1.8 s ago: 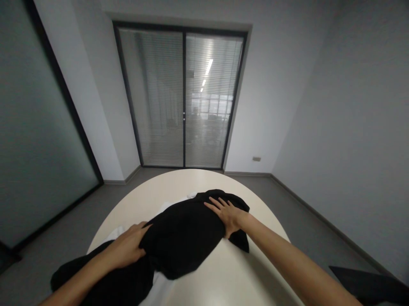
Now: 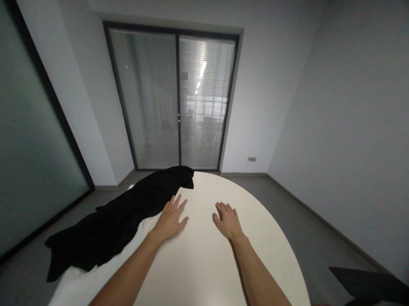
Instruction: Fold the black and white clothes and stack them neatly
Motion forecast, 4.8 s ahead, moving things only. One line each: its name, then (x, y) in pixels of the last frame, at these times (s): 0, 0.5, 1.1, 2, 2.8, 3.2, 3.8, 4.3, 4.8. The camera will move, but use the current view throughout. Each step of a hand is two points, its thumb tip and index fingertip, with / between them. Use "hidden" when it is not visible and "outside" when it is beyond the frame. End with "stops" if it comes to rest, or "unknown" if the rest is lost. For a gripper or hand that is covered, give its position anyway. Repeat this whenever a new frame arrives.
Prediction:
black T-shirt with pink lettering: (137, 214) (137, 214) (137, 214) (137, 214) (133, 216) (143, 216) (147, 215) (151, 216) (153, 217)
left hand: (185, 218)/(186, 201) (191, 224)/(192, 211) unknown
right hand: (215, 214)/(217, 204) (206, 219)/(208, 206) unknown

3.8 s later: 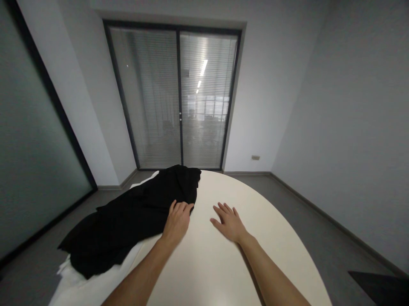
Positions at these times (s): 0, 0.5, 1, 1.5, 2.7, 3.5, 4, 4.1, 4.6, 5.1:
black T-shirt with pink lettering: (150, 217) (154, 217) (157, 219) (158, 218) (183, 230) (187, 232) (189, 236) stops
left hand: (187, 214)/(194, 207) (167, 202)/(166, 197) (198, 227)/(208, 230) (179, 225)/(177, 215) (199, 242)/(199, 234) (202, 271)/(211, 236) outside/(224, 246) outside/(226, 249) (210, 266)/(208, 232) outside/(233, 267)

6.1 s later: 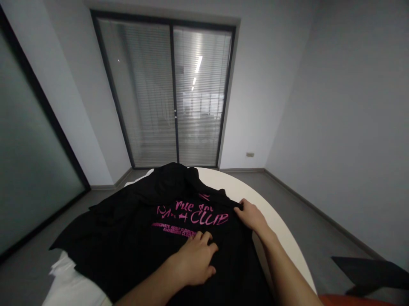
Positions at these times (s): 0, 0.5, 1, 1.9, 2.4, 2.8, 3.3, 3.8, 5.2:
black T-shirt with pink lettering: (189, 235) (193, 236) (190, 230) (191, 234) (191, 237) (195, 235) (195, 236) (193, 244) (189, 238)
left hand: (216, 277)/(220, 252) (181, 215)/(179, 206) (177, 211)/(174, 201) (162, 208)/(163, 200) (157, 204)/(158, 199) (150, 200)/(151, 198) (145, 206)/(146, 205) (173, 206)/(174, 199) (151, 179)/(150, 180)
right hand: (235, 209)/(238, 208) (216, 214)/(216, 212) (204, 222)/(204, 213) (222, 246)/(211, 225) (206, 238)/(204, 231) (177, 277)/(164, 252) outside/(143, 288) outside (226, 171)/(224, 175)

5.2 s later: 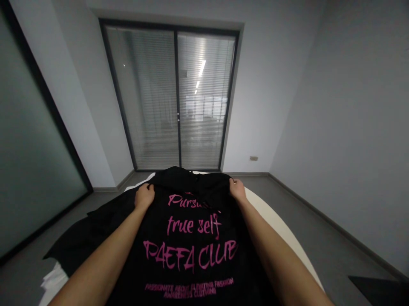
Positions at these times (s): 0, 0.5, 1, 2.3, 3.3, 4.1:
left hand: (152, 185)/(151, 186) (151, 190)/(150, 183) (147, 183)/(144, 184) (140, 196)/(136, 192) (143, 203)/(144, 199) (140, 207)/(139, 206)
right hand: (230, 178)/(228, 182) (232, 195)/(237, 193) (242, 192)/(242, 191) (222, 208)/(221, 202) (225, 208)/(222, 203) (229, 209)/(226, 206)

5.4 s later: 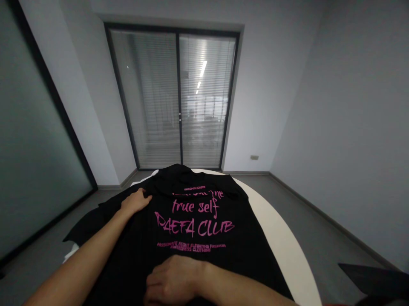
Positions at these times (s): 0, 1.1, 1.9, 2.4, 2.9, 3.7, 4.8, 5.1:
left hand: (152, 194)/(145, 192) (146, 195)/(144, 192) outside outside outside (207, 224)/(209, 210) stops
right hand: outside/(148, 298) outside (219, 211)/(216, 205) (220, 220)/(215, 204) (223, 195)/(222, 187) (224, 187)/(225, 187) (216, 194)/(217, 189) (212, 184)/(212, 180)

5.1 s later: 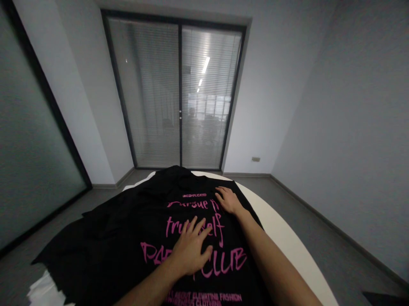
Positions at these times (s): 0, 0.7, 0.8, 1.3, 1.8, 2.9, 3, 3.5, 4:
black T-shirt with pink lettering: (192, 256) (191, 253) (192, 253) (192, 255) (191, 255) (186, 258) (186, 258) (185, 259) (183, 263)
left hand: (212, 247)/(213, 227) (215, 248)/(214, 224) (215, 250)/(214, 225) (216, 253)/(214, 227) (216, 254)/(213, 227) (193, 230)/(190, 216) stops
right hand: (216, 193)/(216, 189) (213, 187)/(215, 183) (219, 187)/(221, 183) (236, 196)/(239, 192) (242, 198)/(245, 194) (197, 214)/(200, 196) (200, 214)/(205, 203) (196, 222)/(202, 220) (213, 288)/(227, 275)

